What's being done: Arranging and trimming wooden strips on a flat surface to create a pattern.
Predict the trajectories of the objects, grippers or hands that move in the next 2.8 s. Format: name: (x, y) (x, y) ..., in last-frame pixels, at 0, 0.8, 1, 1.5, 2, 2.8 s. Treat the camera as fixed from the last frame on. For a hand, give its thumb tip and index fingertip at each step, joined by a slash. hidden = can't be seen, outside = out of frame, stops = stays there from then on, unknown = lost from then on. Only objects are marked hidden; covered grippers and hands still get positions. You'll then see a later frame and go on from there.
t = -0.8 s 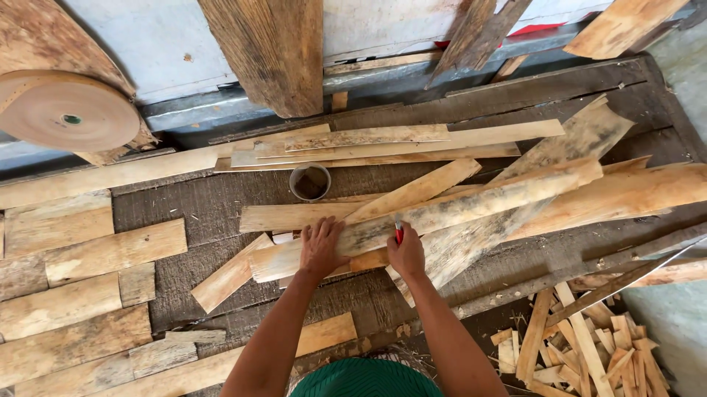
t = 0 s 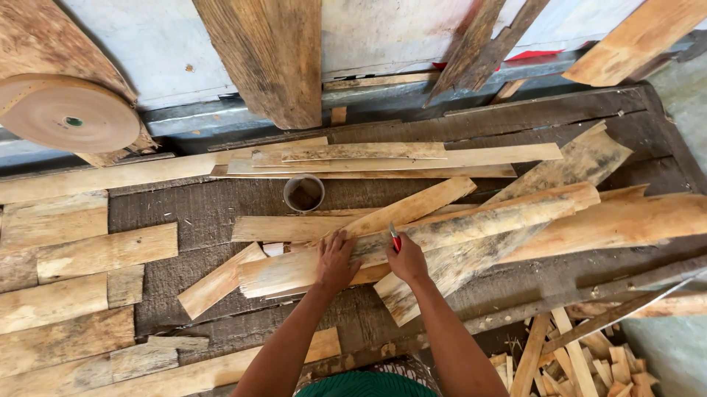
red utility knife: (395, 239) (399, 182) (391, 170) (372, 142) (376, 149) (382, 160)
short narrow speckled wood strip: (365, 151) (365, 151) (365, 151) (353, 142) (360, 151) (366, 209)
left hand: (361, 262)/(353, 237) (384, 210)/(375, 201) (376, 205)/(367, 198) (361, 183)/(352, 177) (358, 169)/(352, 163) (345, 171)/(340, 166)
right hand: (388, 247)/(395, 238) (397, 189)/(401, 179) (389, 178)/(391, 163) (369, 157)/(370, 128) (376, 167)/(376, 140) (377, 173)/(380, 152)

